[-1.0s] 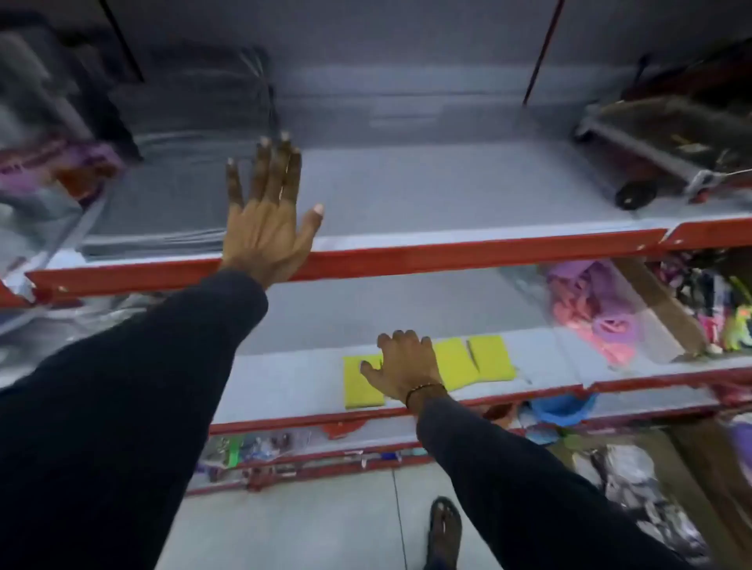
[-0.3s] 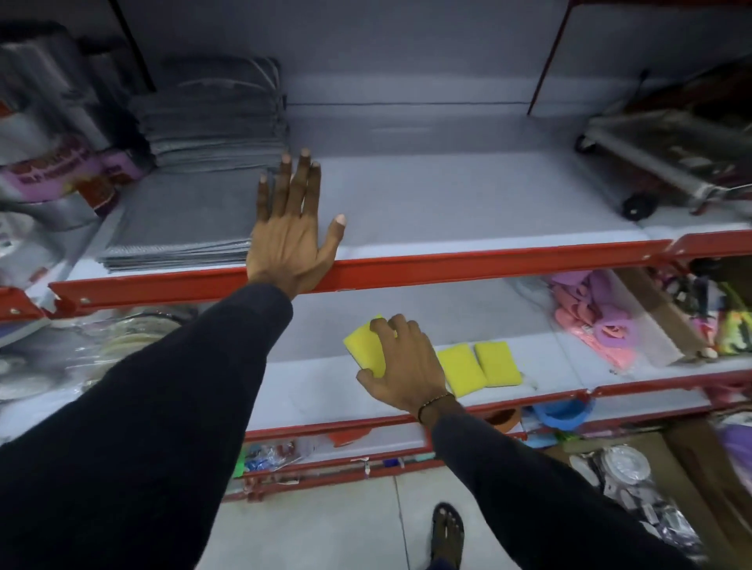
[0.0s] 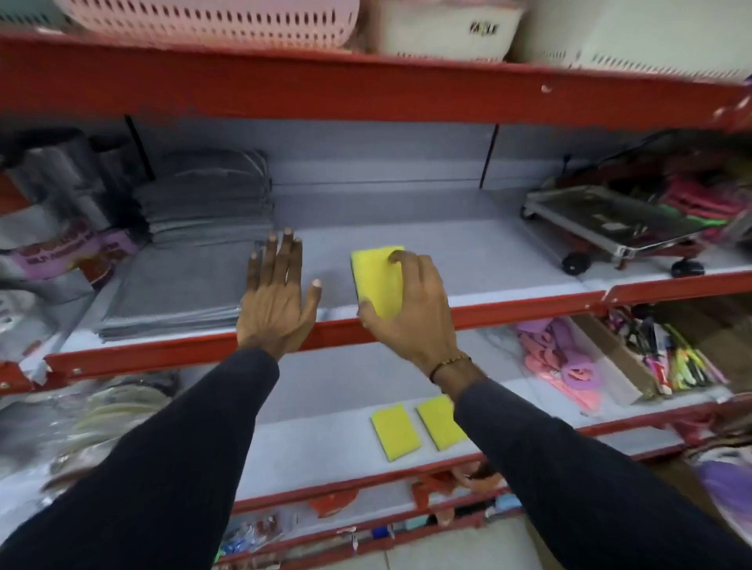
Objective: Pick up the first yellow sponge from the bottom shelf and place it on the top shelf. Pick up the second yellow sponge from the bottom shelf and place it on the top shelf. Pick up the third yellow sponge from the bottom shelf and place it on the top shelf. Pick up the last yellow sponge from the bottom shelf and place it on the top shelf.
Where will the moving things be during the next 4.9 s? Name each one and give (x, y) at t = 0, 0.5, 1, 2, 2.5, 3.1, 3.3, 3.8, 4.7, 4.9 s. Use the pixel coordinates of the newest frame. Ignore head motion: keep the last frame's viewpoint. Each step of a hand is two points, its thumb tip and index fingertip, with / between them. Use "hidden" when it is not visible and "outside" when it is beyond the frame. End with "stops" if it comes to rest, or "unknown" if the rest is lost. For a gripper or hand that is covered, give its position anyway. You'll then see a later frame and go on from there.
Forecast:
yellow sponge: (378, 280) (371, 293) stops
yellow sponge: (396, 431) (396, 431) (382, 427) (427, 288) stops
yellow sponge: (441, 422) (441, 422) (441, 422) (441, 422) (411, 421) (454, 337) (482, 270) (486, 286) stops
yellow sponge: (478, 413) (478, 413) (478, 413) (478, 413) (478, 413) (478, 413) (478, 413) (478, 413) (531, 306) (539, 264)
left hand: (315, 283)/(291, 241) (315, 284)/(290, 242) (318, 285)/(292, 242) (317, 287)/(289, 246) (315, 287)/(289, 245) (317, 288)/(289, 249) (318, 288)/(291, 247) (318, 291)/(292, 251) (314, 294)/(288, 268) (315, 295)/(292, 256)
right hand: (366, 302)/(392, 264) (391, 322)/(408, 329) (382, 453)/(386, 414) (452, 294)/(466, 292) (407, 447)/(414, 416) (460, 359)/(468, 325) (481, 283)/(494, 263) (514, 347)/(526, 352) (529, 328)/(550, 310) (527, 280)/(550, 269)

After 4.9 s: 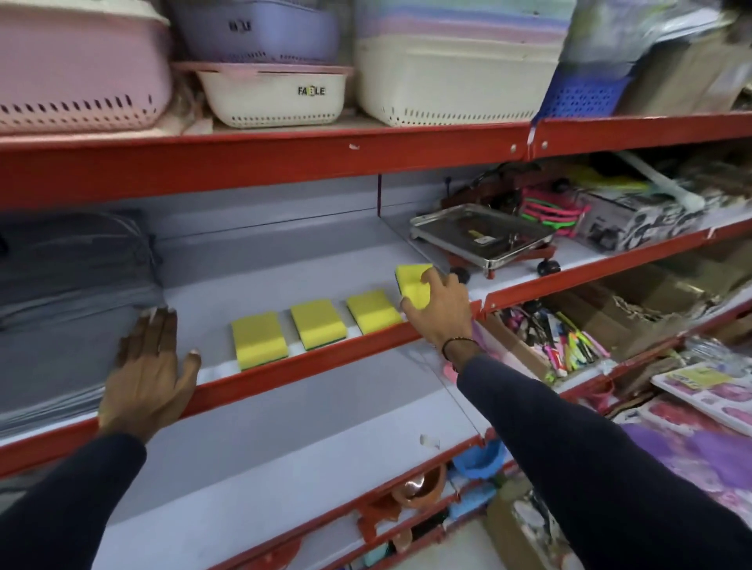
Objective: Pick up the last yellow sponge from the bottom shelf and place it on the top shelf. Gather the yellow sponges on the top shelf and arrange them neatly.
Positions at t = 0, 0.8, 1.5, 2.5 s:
yellow sponge: (318, 323) (318, 323) (291, 337) (309, 334)
yellow sponge: (374, 311) (374, 311) (374, 311) (357, 320)
yellow sponge: (415, 286) (419, 303) stops
left hand: (192, 355)/(166, 317) (237, 333)/(242, 308) (257, 378)/(270, 357) (260, 378)/(271, 354)
right hand: (405, 302)/(425, 288) (353, 302)/(332, 294) (327, 343)/(297, 339) (385, 323)/(362, 311)

